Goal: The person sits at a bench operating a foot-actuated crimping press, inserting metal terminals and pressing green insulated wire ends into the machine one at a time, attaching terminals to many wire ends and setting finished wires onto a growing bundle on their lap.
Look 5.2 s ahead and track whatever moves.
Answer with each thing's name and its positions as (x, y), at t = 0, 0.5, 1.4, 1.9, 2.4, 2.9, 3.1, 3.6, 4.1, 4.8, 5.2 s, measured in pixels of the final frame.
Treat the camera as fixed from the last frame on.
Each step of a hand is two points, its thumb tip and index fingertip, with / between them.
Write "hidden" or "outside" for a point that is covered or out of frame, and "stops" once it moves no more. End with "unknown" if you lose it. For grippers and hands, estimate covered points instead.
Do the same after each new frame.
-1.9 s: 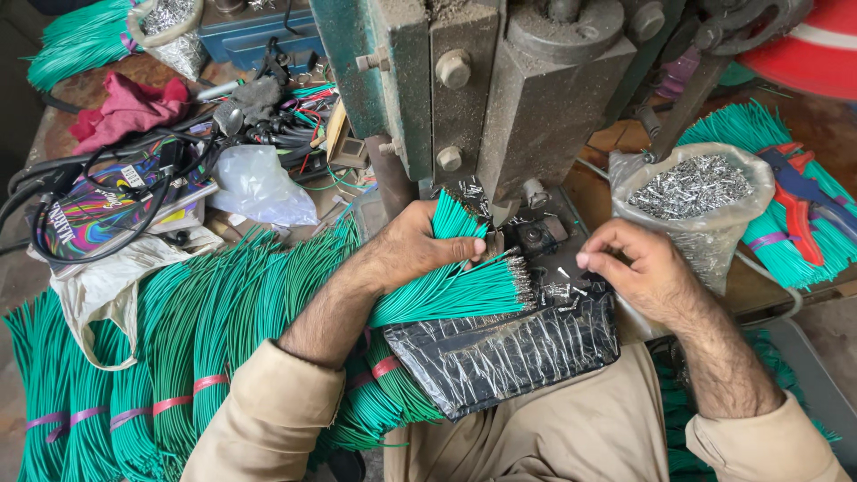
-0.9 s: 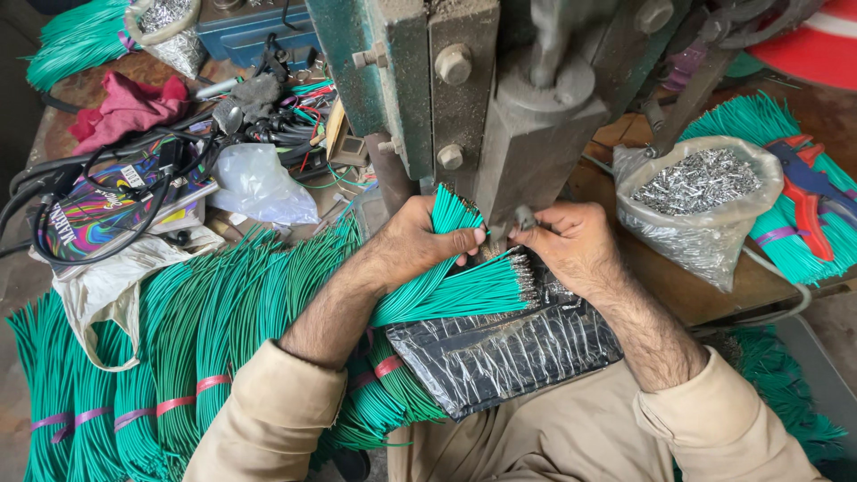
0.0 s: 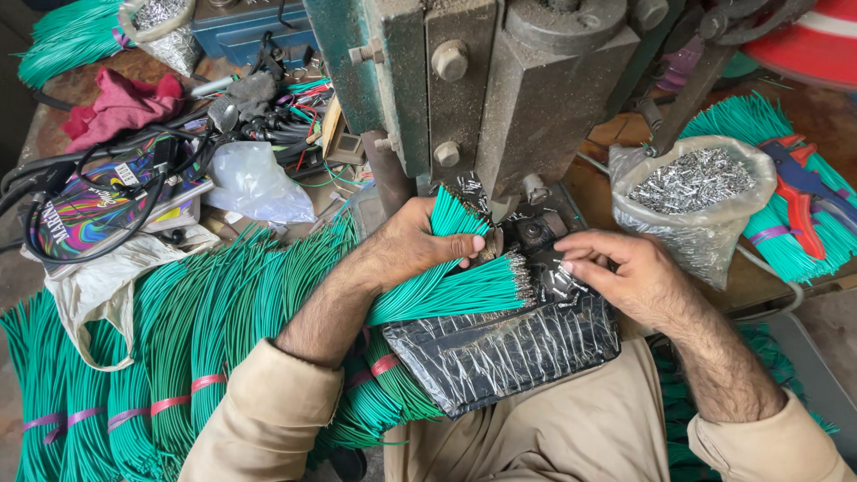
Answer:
right hand: (572, 266)/(561, 250) (560, 231)/(547, 210) (505, 224)/(500, 216) (569, 269)/(559, 257) (554, 228)/(546, 218) (508, 227)/(503, 222) (506, 228)/(502, 224) (569, 277)/(573, 264) (574, 260)/(574, 256) (585, 242)/(576, 217) (520, 224)/(512, 217)

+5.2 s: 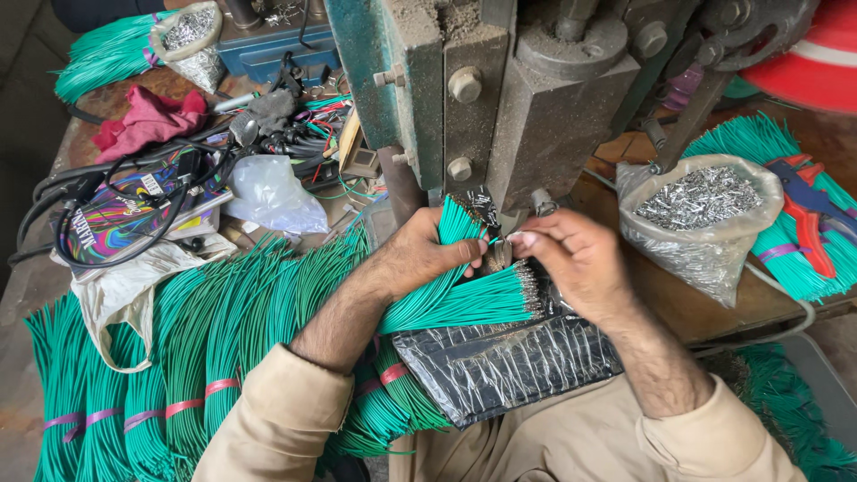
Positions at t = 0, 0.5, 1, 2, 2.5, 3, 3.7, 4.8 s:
right hand: (528, 238)/(520, 231) (514, 238)/(508, 233) (550, 265)/(545, 256) (510, 238)/(507, 233) (529, 256)/(521, 245) (554, 260)/(546, 246) (508, 236)/(505, 231) (591, 284)/(585, 269)

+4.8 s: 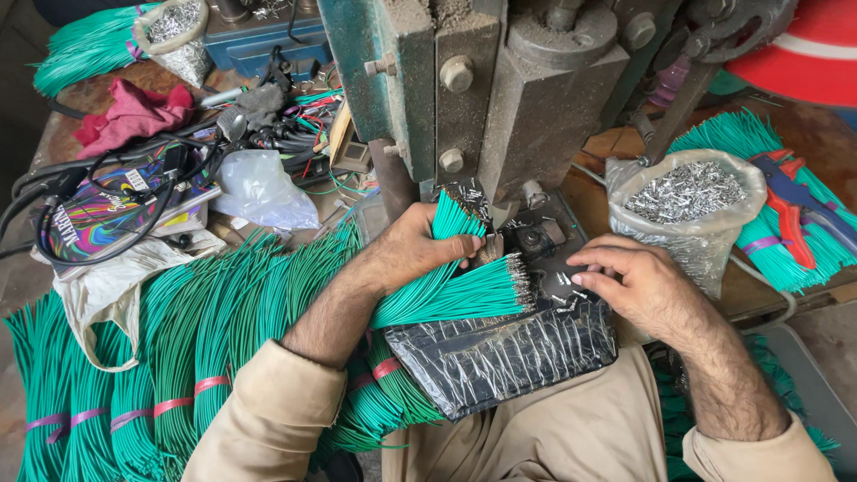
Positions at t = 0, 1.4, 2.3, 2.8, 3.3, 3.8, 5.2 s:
right hand: (582, 279)/(576, 264) (497, 229)/(492, 223) (554, 252)/(551, 245) (498, 226)/(495, 222) (506, 242)/(498, 235) (552, 275)/(558, 269) (579, 299)/(570, 287)

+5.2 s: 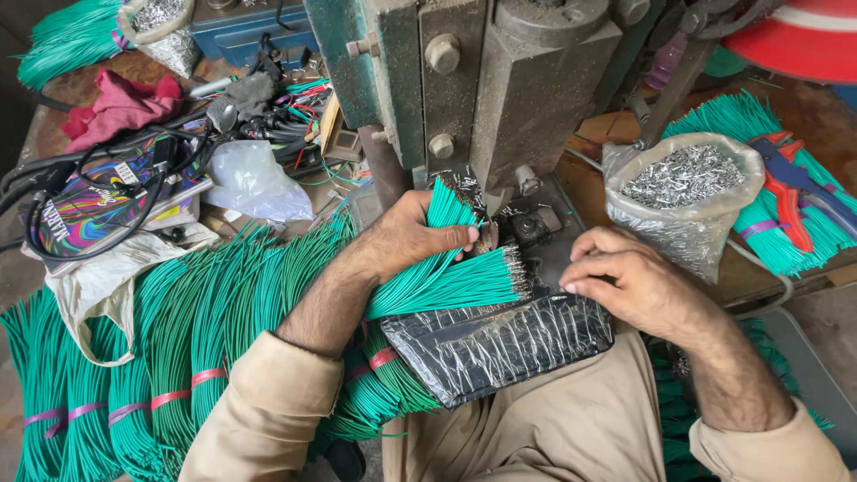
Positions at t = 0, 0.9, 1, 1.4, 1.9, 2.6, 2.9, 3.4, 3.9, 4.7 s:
right hand: (576, 287)/(567, 275) (556, 266)/(558, 257) (559, 259)/(557, 252) (558, 238)/(552, 231) (495, 215)/(491, 209) (577, 271)/(567, 255) (569, 273)/(571, 266) (565, 263)/(558, 250) (501, 211)/(495, 206) (552, 290)/(545, 276)

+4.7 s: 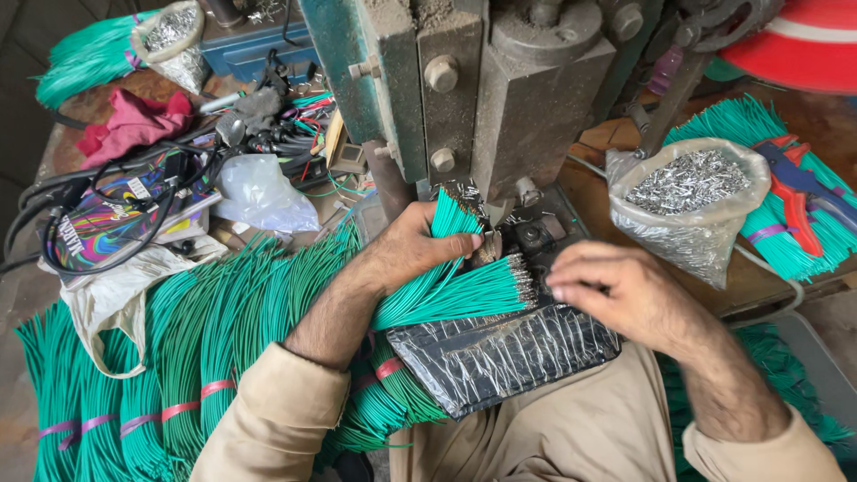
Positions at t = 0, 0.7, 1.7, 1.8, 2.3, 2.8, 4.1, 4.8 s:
pinch of small metal terminals: hidden hidden (685, 195) (679, 193) (584, 275) (561, 283) stops
right hand: (558, 297)/(550, 283) (502, 227)/(499, 222) (652, 203)/(649, 191) (665, 191)/(656, 182) (579, 266)/(570, 263) (582, 258)/(571, 250) (502, 219)/(496, 215) (498, 229)/(490, 223)

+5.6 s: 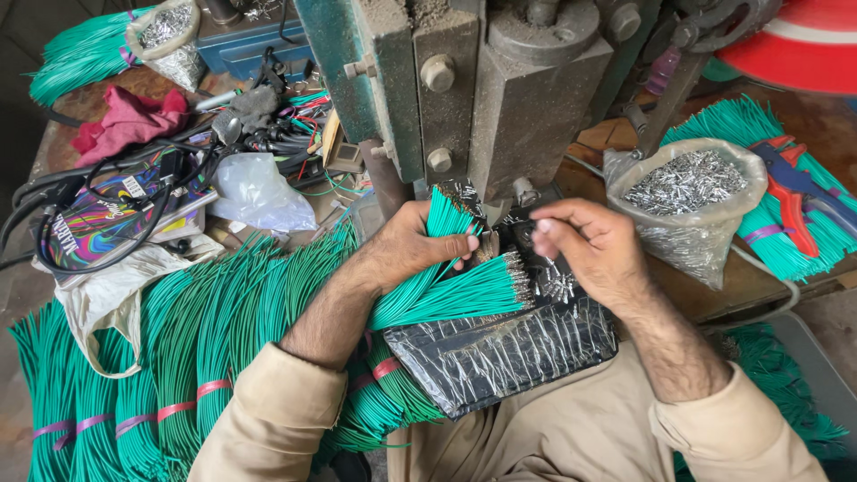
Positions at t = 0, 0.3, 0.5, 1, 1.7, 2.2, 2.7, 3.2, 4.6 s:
right hand: (539, 222)/(530, 214) (500, 223)/(495, 218) (494, 226)/(491, 221) (509, 237)/(500, 227) (561, 221)/(552, 215) (493, 224)/(489, 220) (500, 230)/(491, 222) (562, 261)/(570, 256) (553, 248)/(548, 239)

